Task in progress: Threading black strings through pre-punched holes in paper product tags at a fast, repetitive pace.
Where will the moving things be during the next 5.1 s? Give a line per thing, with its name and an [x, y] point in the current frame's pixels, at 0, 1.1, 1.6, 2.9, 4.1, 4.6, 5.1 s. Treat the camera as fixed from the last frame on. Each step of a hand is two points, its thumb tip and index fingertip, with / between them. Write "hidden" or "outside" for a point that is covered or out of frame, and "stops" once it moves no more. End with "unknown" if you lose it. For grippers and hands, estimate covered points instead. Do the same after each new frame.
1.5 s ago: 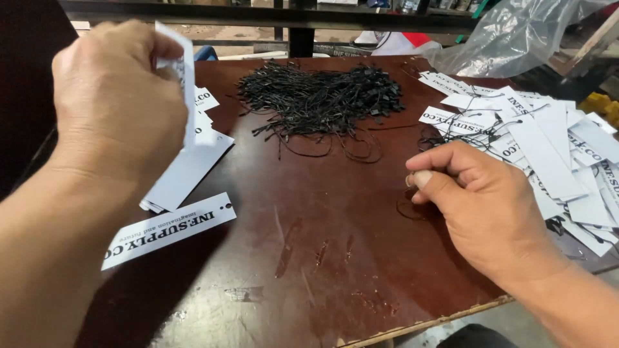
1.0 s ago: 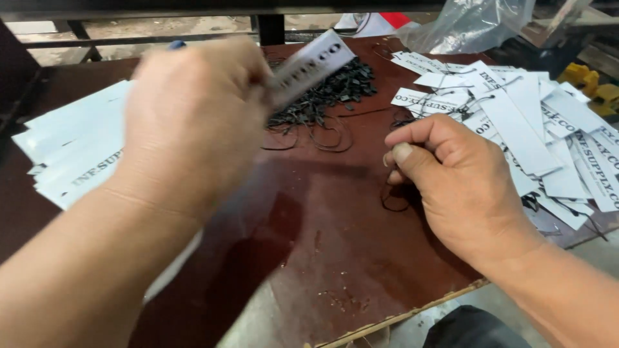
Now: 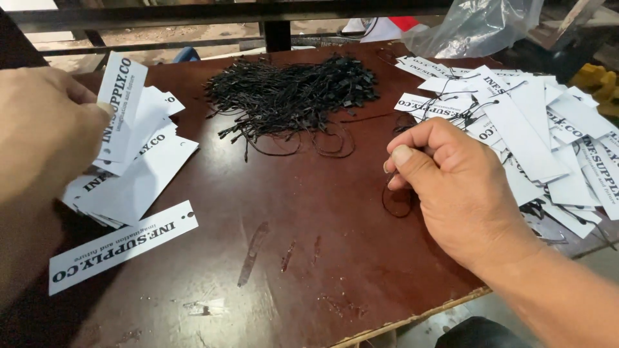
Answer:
white printed paper tag: [120, 106] [209, 112] [328, 133] [345, 166] [388, 173] [383, 174] [387, 181]
white paper tag with punched hole: [141, 128] hidden [127, 126] stops
thin black string: [396, 196] [393, 199] [399, 198] [395, 210] [407, 193] [397, 188] [405, 188]
left hand: [108, 103]/[108, 114] [202, 112]/[210, 115] [308, 154]/[316, 137] [356, 150]/[360, 150] [391, 179]/[417, 166] [377, 175]/[407, 162] [391, 184]/[411, 135]
right hand: [401, 155]/[391, 157] [398, 162]/[385, 157] [399, 148]/[396, 158] [389, 153]/[393, 165] [408, 138]/[405, 149] [395, 149]/[395, 160] [415, 135]/[411, 147]

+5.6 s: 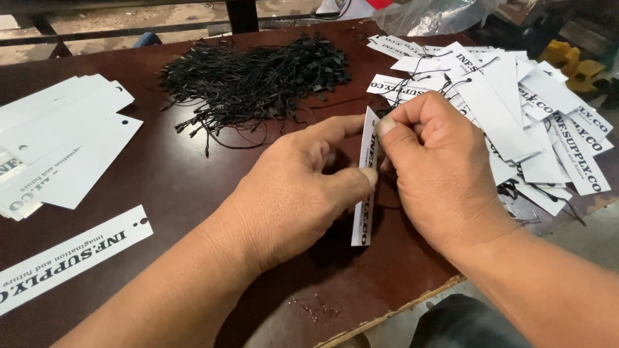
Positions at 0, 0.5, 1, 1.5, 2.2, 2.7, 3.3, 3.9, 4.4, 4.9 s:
white printed paper tag: [366, 177] [358, 188] [361, 204] [374, 206] [373, 200] [364, 169] [376, 143] [384, 145] [386, 143] [405, 134]
thin black string: [383, 174] [372, 163] [353, 146] [358, 138] [345, 142] [341, 127] [321, 97] [320, 104] [359, 120] [370, 119]
left hand: [364, 176]/[393, 143] [368, 146]/[376, 138] [346, 148]/[348, 154] [342, 142]/[337, 152] [333, 135]/[328, 151] [317, 123]/[310, 148] [281, 109]/[285, 109] [219, 61]/[206, 98] [330, 140]/[313, 153] [324, 154]/[334, 161]
right hand: [386, 123]/[386, 138] [371, 133]/[372, 146] [353, 143]/[352, 153] [371, 131]/[364, 168] [352, 172]/[342, 157] [366, 157]/[345, 130] [374, 135]/[369, 112] [386, 127]/[390, 103] [386, 126]/[389, 105] [406, 122]/[419, 102]

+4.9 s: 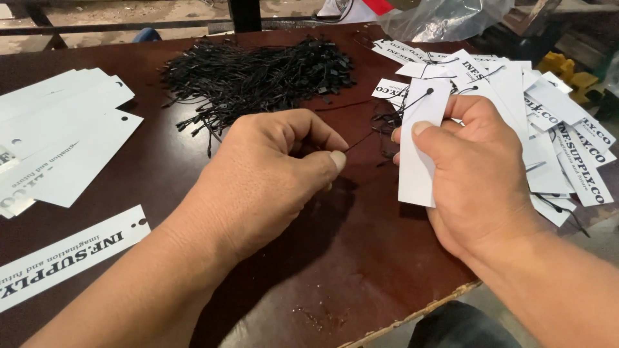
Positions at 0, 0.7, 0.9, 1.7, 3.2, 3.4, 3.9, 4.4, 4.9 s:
white printed paper tag: [422, 143] [498, 83] [521, 83] [506, 94] stops
thin black string: [382, 126] [463, 85] [464, 89] [441, 103] hidden hidden hidden hidden hidden
thin black string: hidden hidden hidden [235, 99] [327, 135] [335, 109] [334, 111] [340, 113] [348, 153]
left hand: [335, 161]/[345, 168] [339, 138]/[365, 120] [261, 87]/[262, 83] [220, 106]/[240, 99] [333, 156]/[336, 71] [312, 128]/[319, 127] [252, 85]/[264, 90] [252, 84]/[250, 91] [286, 102]/[279, 110]
right hand: [417, 130]/[430, 110] [491, 67]/[496, 35] [520, 58]/[556, 14] [354, 125]/[360, 141] [335, 122]/[330, 114] [367, 108]/[355, 89] [426, 142]/[419, 131] [444, 139]/[438, 123] [425, 147]/[410, 133]

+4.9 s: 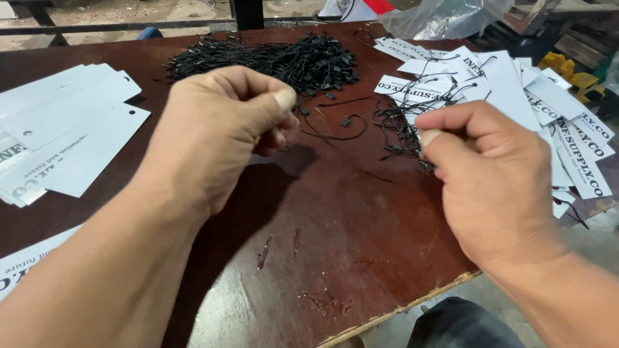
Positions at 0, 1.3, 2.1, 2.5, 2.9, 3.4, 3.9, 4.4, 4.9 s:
white printed paper tag: [96, 152] [96, 152] [96, 152] [96, 152] [96, 152] [113, 122] [65, 91] [234, 142] [327, 160]
thin black string: [356, 145] [325, 144] [331, 149] [338, 136] [332, 130] [329, 135] [330, 137] [329, 144] [345, 136]
left hand: [296, 94]/[290, 102] [308, 140]/[334, 117] [321, 137]/[341, 126] [329, 127]/[329, 133] [303, 115]/[307, 124] [128, 136]/[73, 144] [26, 123]/[27, 120] [214, 138]/[231, 135] [343, 132]/[363, 146]
right hand: [431, 139]/[416, 125] [328, 150]/[319, 150] [323, 149]/[329, 158] [344, 127]/[344, 147] [352, 120]/[356, 144] [354, 127]/[354, 148] [355, 132]/[356, 150] [350, 131]/[353, 150] [353, 128]/[353, 141]

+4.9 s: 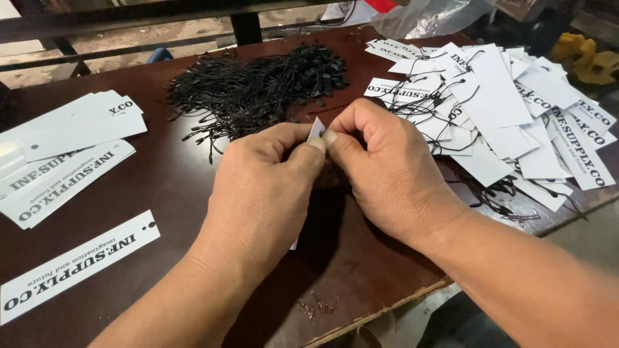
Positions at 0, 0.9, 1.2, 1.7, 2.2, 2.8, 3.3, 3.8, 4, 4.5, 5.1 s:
white printed paper tag: [308, 169] [292, 187] [304, 171] [311, 186] [306, 190] [311, 193] [307, 162] [268, 235] [269, 242] [272, 233] [309, 212]
thin black string: [325, 145] [314, 142] [332, 130] [331, 132] [320, 139] [322, 144] [302, 116] [284, 135] [295, 146] [301, 126] [272, 108]
left hand: [318, 143]/[341, 154] [302, 119]/[322, 142] [328, 115]/[326, 132] [326, 129]/[321, 141] [314, 129]/[313, 141] [314, 134]/[308, 144] [250, 106]/[249, 118] [269, 100]/[260, 113] [250, 96]/[245, 101] [214, 77]/[220, 84] [133, 61]/[137, 62]
right hand: [332, 137]/[333, 150] [318, 134]/[327, 156] [327, 124]/[331, 146] [329, 133]/[326, 154] [321, 161]/[321, 162] [327, 151]/[318, 159] [344, 125]/[346, 144] [296, 187]/[302, 166] [297, 188]/[301, 174] [312, 154]/[323, 163] [349, 143]/[334, 139]

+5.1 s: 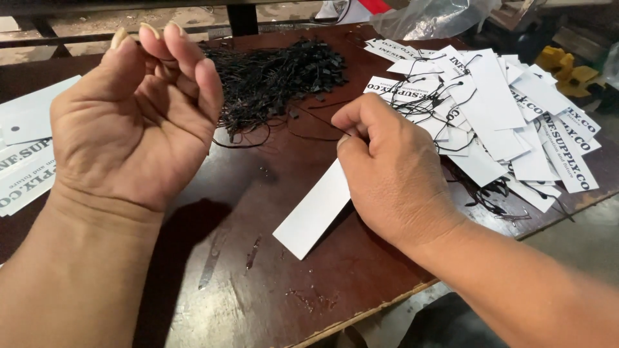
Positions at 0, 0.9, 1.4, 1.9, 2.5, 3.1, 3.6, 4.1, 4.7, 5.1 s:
white printed paper tag: [317, 206] [347, 158] [346, 122] [449, 74] [405, 100] stops
thin black string: [280, 99] [373, 111] [393, 94] [475, 80] [425, 75] hidden hidden hidden hidden hidden
thin black string: hidden [324, 132] [324, 132] [324, 132] [296, 130] [301, 81] [322, 99] [321, 158] [294, 148] [300, 156]
left hand: [135, 41]/[139, 43] [199, 71]/[201, 81] [224, 121]/[222, 95] [237, 133]/[250, 117] [244, 120]/[248, 107] [298, 122]/[301, 132] [222, 85]/[233, 86] [248, 101]/[251, 102] [295, 138]/[292, 138] [291, 150]/[300, 140]
right hand: [353, 139]/[338, 134] [387, 106]/[383, 93] [394, 92]/[401, 71] [506, 32]/[521, 13] [329, 116]/[327, 124] [342, 46]/[348, 47] [441, 128]/[429, 120] [422, 128]/[407, 120] [311, 153]/[302, 137] [315, 158]/[306, 141]

